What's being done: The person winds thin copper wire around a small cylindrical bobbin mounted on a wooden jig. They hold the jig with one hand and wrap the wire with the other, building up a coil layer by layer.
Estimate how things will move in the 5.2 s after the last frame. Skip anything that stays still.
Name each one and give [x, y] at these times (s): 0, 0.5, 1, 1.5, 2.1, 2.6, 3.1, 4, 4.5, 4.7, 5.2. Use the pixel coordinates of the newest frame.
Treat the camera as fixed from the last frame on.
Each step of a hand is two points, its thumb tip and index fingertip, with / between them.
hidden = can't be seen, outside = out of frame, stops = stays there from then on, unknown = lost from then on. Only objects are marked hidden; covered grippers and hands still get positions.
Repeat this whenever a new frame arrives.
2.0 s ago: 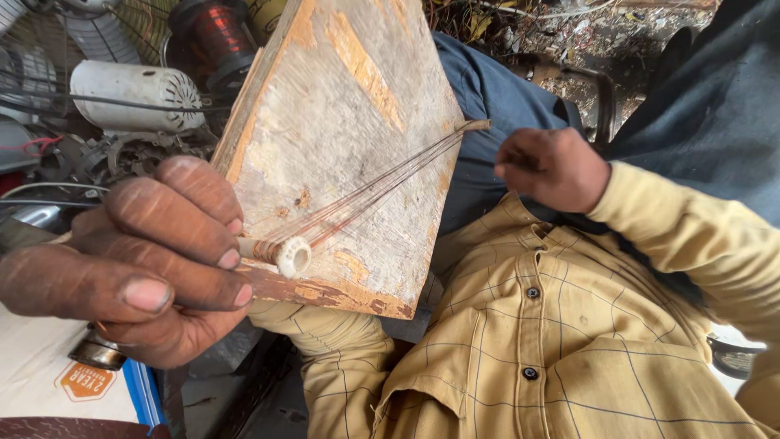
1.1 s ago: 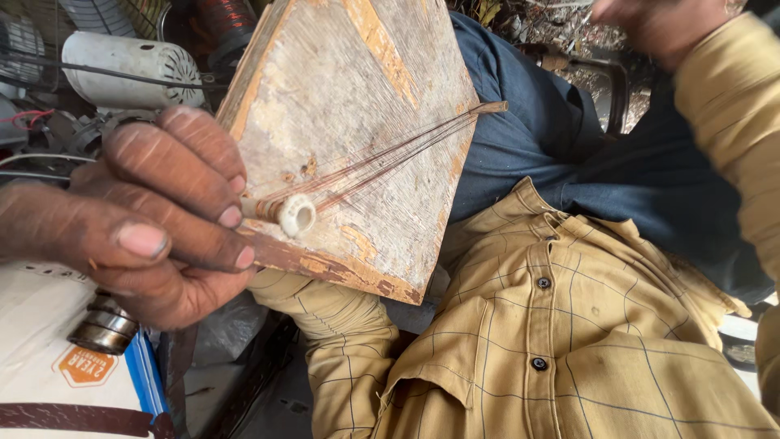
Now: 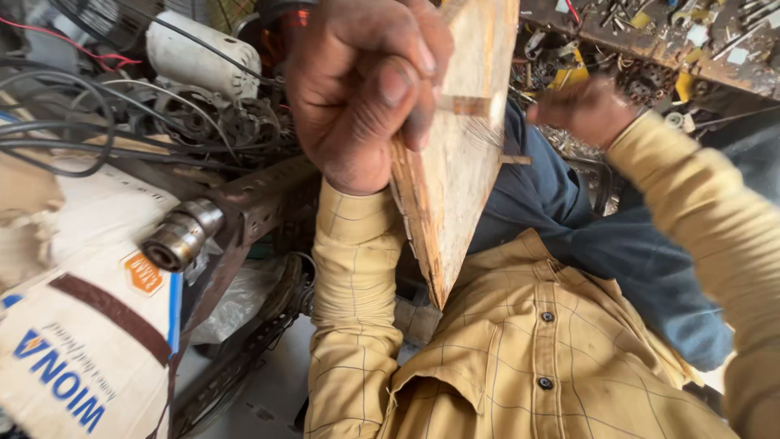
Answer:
wooden winding jig with pegs: [461, 146] [471, 150] [440, 158] [452, 157] [460, 160] [449, 158] [433, 153] [453, 146] [437, 156] [456, 154] [437, 153]
thin copper wire: [485, 129] [502, 118] [485, 128] [489, 133] [491, 130] [491, 131] [483, 132] [493, 121] [491, 137] stops
left hand: [392, 76]/[414, 60] [432, 60]/[453, 50] [370, 72]/[393, 57] [403, 93]/[423, 77] [406, 93]/[428, 69] [388, 77]/[411, 61] [372, 81]/[394, 61] [399, 68]/[422, 47] [383, 87]/[407, 69] [402, 85]/[427, 66] [380, 88]/[400, 66]
right hand: [536, 118]/[535, 114] [524, 228]/[511, 219] [535, 177]/[537, 174] [536, 52]/[527, 47] [519, 130]/[505, 120] [509, 222]/[511, 216] [520, 185]/[528, 189] [525, 226]/[514, 220] [525, 206]/[524, 201] [537, 215]/[521, 187] [529, 203]/[522, 203]

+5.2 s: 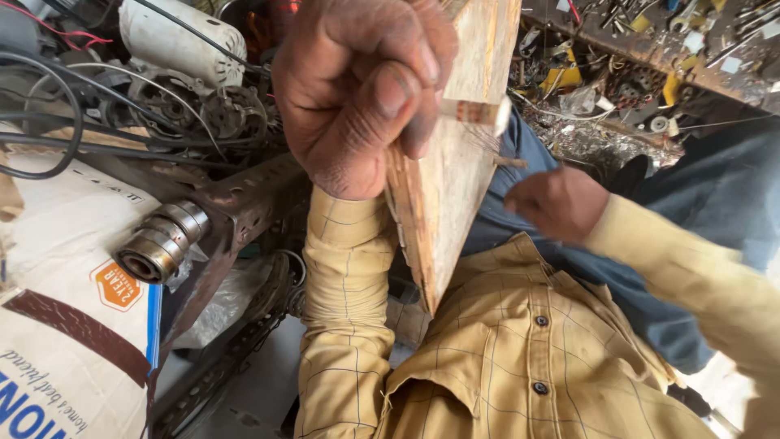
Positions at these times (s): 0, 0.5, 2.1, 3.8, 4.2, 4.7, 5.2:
wooden winding jig with pegs: [451, 152] [448, 162] [449, 163] [434, 159] [466, 154] [452, 148] [430, 158]
thin copper wire: [483, 135] [479, 134] [474, 145] [471, 137] [489, 134] [472, 131] [463, 136]
left hand: [395, 81]/[414, 58] [401, 86]/[423, 72] [400, 99]/[432, 86] [380, 80]/[406, 68] [409, 63]/[433, 48] [376, 49]/[397, 35] [354, 74]/[379, 58]
right hand: [518, 205]/[511, 204] [510, 145]/[516, 135] [527, 54]/[532, 48] [516, 140]/[520, 142] [530, 202]/[519, 182] [494, 223]/[489, 214] [508, 129]/[514, 122]

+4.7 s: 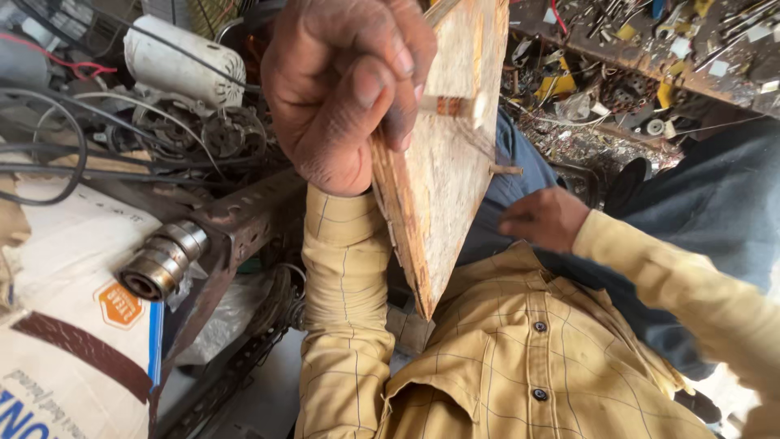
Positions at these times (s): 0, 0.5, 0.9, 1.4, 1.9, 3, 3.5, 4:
wooden winding jig with pegs: [444, 159] [423, 169] [426, 171] [428, 174] [420, 173] [450, 174] [443, 175] [433, 173]
thin copper wire: [473, 137] [465, 141] [475, 130] [494, 126] [477, 133] stops
left hand: [368, 69]/[388, 55] [348, 92]/[372, 75] [397, 87]/[421, 72] [393, 78]/[421, 64] [374, 96]/[397, 83] [412, 92]/[430, 78] [396, 85]/[419, 65] [380, 92]/[406, 73]
right hand: [498, 227]/[493, 218] [510, 133]/[516, 126] [524, 183]/[518, 159] [501, 212]/[505, 207] [514, 156]/[503, 149] [520, 97]/[525, 92] [521, 243]/[502, 239] [509, 181]/[507, 168]

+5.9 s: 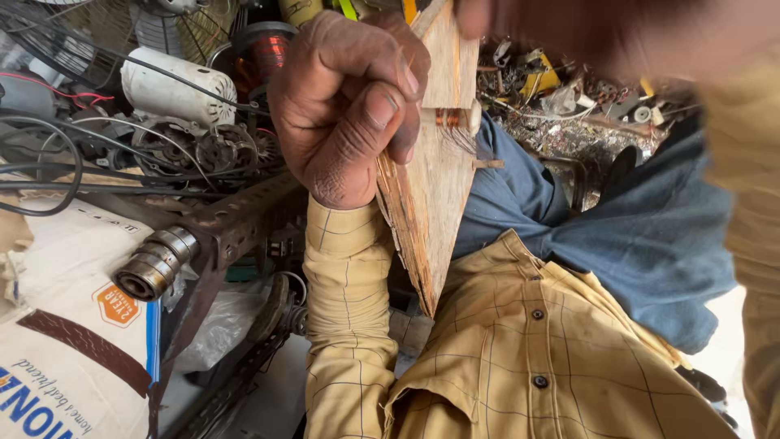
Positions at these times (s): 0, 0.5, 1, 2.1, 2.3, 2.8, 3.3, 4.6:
wooden winding jig with pegs: [433, 161] [413, 156] [433, 157] [431, 151] [444, 159] [442, 154] [435, 160] [442, 163]
thin copper wire: [459, 138] [453, 138] hidden [454, 138] [462, 137] [464, 129] [443, 139] [461, 135]
left hand: [382, 90]/[399, 72] [332, 82]/[356, 64] [359, 87]/[376, 65] [358, 75]/[376, 56] [383, 81]/[402, 67] [380, 68]/[399, 52] [350, 78]/[370, 64] [392, 84]/[403, 75]
right hand: [523, 147]/[528, 135] [500, 175]/[506, 175] unknown

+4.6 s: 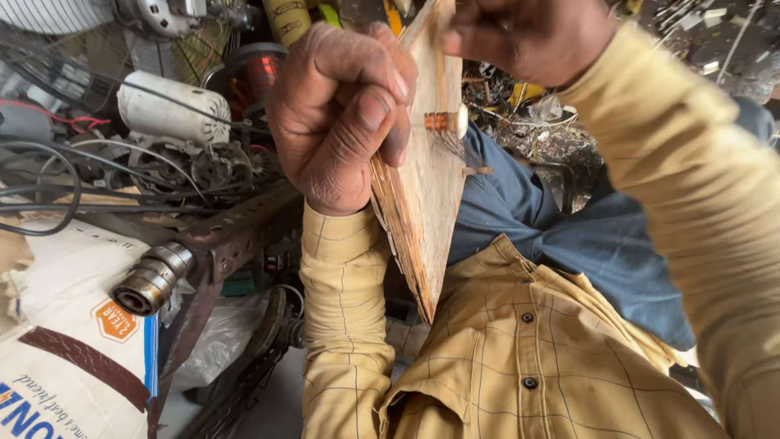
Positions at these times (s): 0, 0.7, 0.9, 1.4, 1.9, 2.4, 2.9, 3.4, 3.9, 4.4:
wooden winding jig with pegs: [424, 165] [426, 171] [405, 167] [422, 172] [413, 165] [411, 174] [428, 178] [412, 174] [412, 181] [424, 177]
thin copper wire: [448, 143] [463, 136] [466, 133] [461, 135] [460, 128] [456, 136] [468, 136] [456, 136] [445, 137] [455, 135]
left hand: [374, 94]/[385, 86] [390, 81]/[406, 82] [362, 80]/[382, 76] [383, 83]/[401, 72] [367, 61]/[391, 55] [358, 81]/[380, 71] [400, 92]/[418, 81] [366, 75]/[386, 73] [355, 96]/[374, 86] [387, 94]/[403, 89]
right hand: [467, 54]/[476, 45] [498, 64]/[491, 64] [488, 162]/[491, 161] [523, 52]/[502, 41] [479, 220]/[476, 215] [479, 147]/[491, 148] [516, 62]/[512, 45] [487, 240]/[484, 239] [477, 156]/[473, 155] [497, 56]/[490, 45]

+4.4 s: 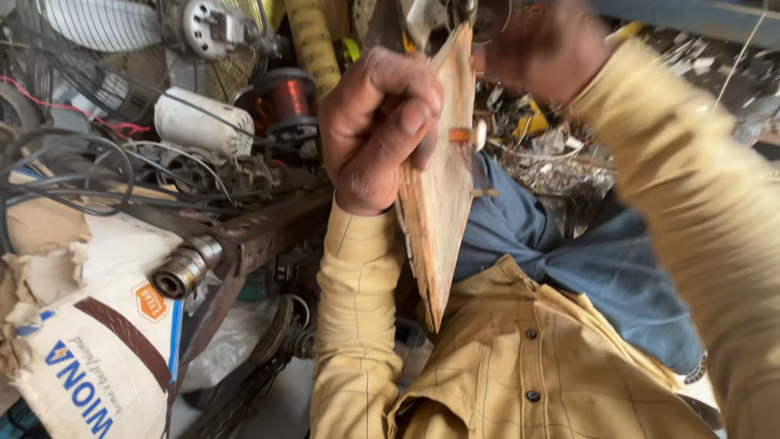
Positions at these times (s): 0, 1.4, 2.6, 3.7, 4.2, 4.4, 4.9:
wooden winding jig with pegs: [441, 180] [444, 186] [343, 223] [447, 190] [432, 191] stops
thin copper wire: [466, 159] [467, 173] [273, 251] [482, 164] [485, 164] [495, 159] [493, 156]
left hand: [414, 108]/[426, 106] [415, 118]/[424, 110] [429, 124]/[448, 117] [401, 105]/[432, 97] [395, 111]/[419, 106] [399, 113]/[427, 128] [408, 105]/[433, 106]
right hand: [506, 89]/[500, 80] [505, 96]/[518, 99] [388, 256]/[395, 250] [502, 256]/[499, 251] [511, 194]/[510, 193] [511, 256]/[509, 251] [520, 214]/[507, 217]

